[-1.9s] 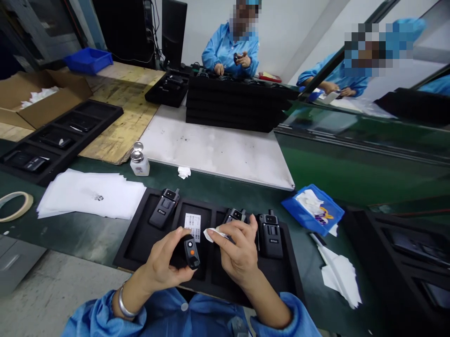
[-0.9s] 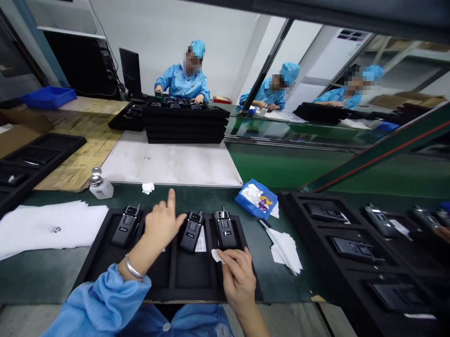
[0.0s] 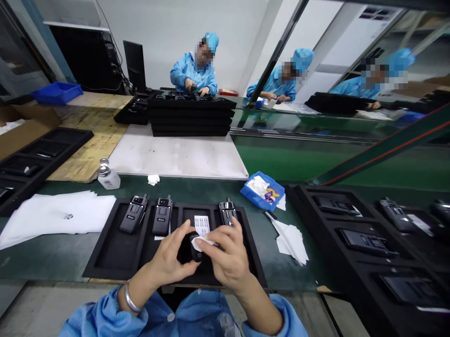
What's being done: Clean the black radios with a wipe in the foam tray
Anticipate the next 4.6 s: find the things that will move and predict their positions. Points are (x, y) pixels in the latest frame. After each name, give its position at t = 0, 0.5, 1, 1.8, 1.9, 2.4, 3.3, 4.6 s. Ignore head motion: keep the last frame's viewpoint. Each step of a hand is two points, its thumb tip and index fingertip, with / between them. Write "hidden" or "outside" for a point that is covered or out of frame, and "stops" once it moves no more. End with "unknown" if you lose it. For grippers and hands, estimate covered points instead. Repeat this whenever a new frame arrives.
small white wipe: (197, 243) (208, 228) (212, 234) (195, 237) (204, 228) (211, 230) (238, 236) (249, 249)
black radio: (193, 248) (192, 244) (194, 246) (194, 246) (194, 247) (195, 246) (194, 219) (196, 216)
black radio: (229, 217) (229, 217) (229, 217) (229, 217) (229, 217) (229, 217) (229, 217) (236, 251)
left hand: (194, 255)/(186, 222) (194, 253)/(187, 220) (195, 253)/(188, 218) (193, 251)/(189, 219) (194, 252)/(189, 219) (195, 253)/(190, 222) (198, 211)/(184, 185) (231, 258)/(237, 222)
right hand: (214, 243)/(200, 241) (218, 228)/(204, 226) (225, 239)/(209, 234) (208, 239)/(194, 235) (213, 229)/(201, 226) (223, 231)/(210, 227) (251, 242)/(237, 234) (264, 252)/(247, 249)

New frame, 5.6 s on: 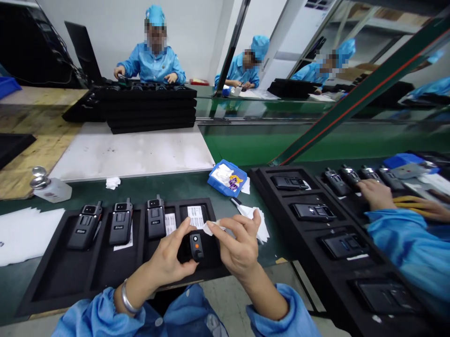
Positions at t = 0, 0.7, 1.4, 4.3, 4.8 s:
small white wipe: (209, 228) (200, 243) (194, 235) (230, 236) (225, 220)
black radio: (193, 246) (194, 248) (191, 244) (191, 216) (191, 216)
right hand: (219, 229)/(205, 225) (217, 244)/(200, 242) (206, 245)/(194, 233) (234, 244)/(232, 238) (228, 222)/(227, 221)

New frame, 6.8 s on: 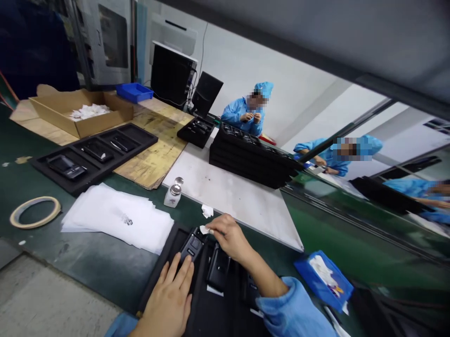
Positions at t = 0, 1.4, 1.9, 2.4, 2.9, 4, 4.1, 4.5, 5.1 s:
small white wipe: (205, 229) (198, 234) (197, 229) (209, 238) (199, 231) (191, 250) (192, 253) (189, 252) (225, 250)
right hand: (211, 228)/(204, 228) (207, 234)/(195, 236) (210, 227)/(198, 233) (219, 238)/(207, 239) (207, 238)/(198, 228) (199, 259)/(192, 251) (196, 261)/(190, 250) (194, 258)/(189, 250) (236, 253)/(223, 251)

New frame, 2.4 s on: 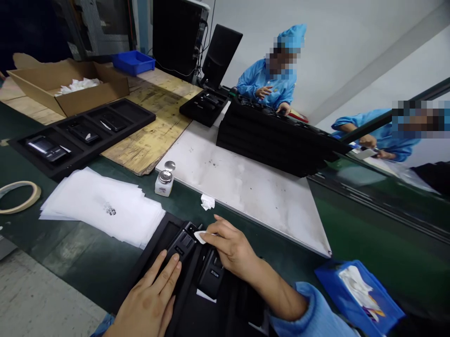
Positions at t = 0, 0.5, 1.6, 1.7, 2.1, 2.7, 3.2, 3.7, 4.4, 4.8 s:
small white wipe: (200, 236) (190, 227) (176, 250) (177, 252) (174, 251) (218, 253) (220, 246) (218, 246) (210, 278) (213, 273)
left hand: (166, 290)/(183, 265) (167, 291)/(183, 264) (170, 294)/(177, 268) (168, 294)/(175, 268) (168, 294)/(177, 269) (167, 292)/(177, 270) (203, 319)/(221, 295) (200, 319)/(221, 296) (203, 324)/(217, 299) (201, 321)/(216, 298)
right hand: (212, 238)/(197, 237) (198, 235)/(189, 223) (184, 261)/(177, 250) (180, 263)/(175, 249) (179, 259)/(175, 248) (231, 258)/(215, 253) (226, 242)/(215, 246) (229, 243)/(219, 247) (217, 282)/(209, 271) (218, 280)/(209, 271)

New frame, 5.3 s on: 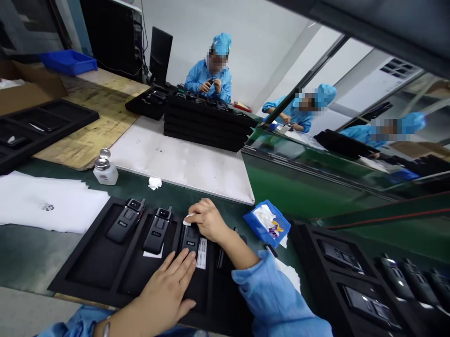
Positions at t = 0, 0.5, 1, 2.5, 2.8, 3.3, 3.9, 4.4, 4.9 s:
small white wipe: (188, 219) (190, 218) (211, 233) (231, 232) (249, 242) (235, 235) (236, 237) (235, 235) (232, 230)
left hand: (189, 295)/(199, 263) (181, 285)/(200, 262) (182, 284)/(199, 262) (227, 316)/(237, 281) (225, 314)/(236, 282) (228, 312)/(237, 282) (225, 311)/(236, 282) (226, 308)/(235, 279) (230, 307)/(236, 280)
right hand: (194, 214)/(186, 221) (198, 216)/(190, 222) (220, 232)/(207, 234) (238, 231)/(227, 236) (258, 239)/(245, 243) (242, 241)/(231, 235) (241, 237)/(231, 231) (243, 238)/(233, 234) (239, 239)/(231, 230)

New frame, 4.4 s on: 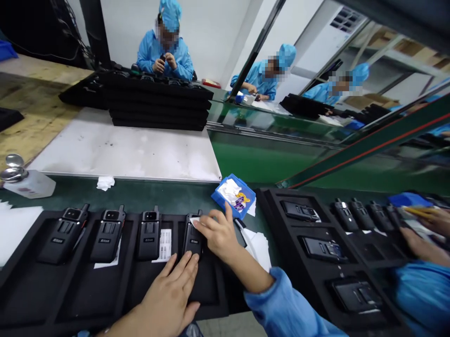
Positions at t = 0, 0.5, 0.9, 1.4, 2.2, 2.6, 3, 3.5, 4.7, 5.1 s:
small white wipe: (194, 222) (190, 217) (214, 222) (196, 221) (196, 223) (200, 221) (197, 225) (191, 219) (214, 208) (193, 216)
right hand: (202, 223)/(192, 221) (198, 225)/(189, 217) (226, 227)/(214, 220) (205, 224)/(194, 221) (204, 223)/(194, 219) (212, 222)/(199, 220) (203, 225)/(195, 223) (195, 220)/(192, 222) (215, 204)/(214, 208) (198, 217)/(195, 220)

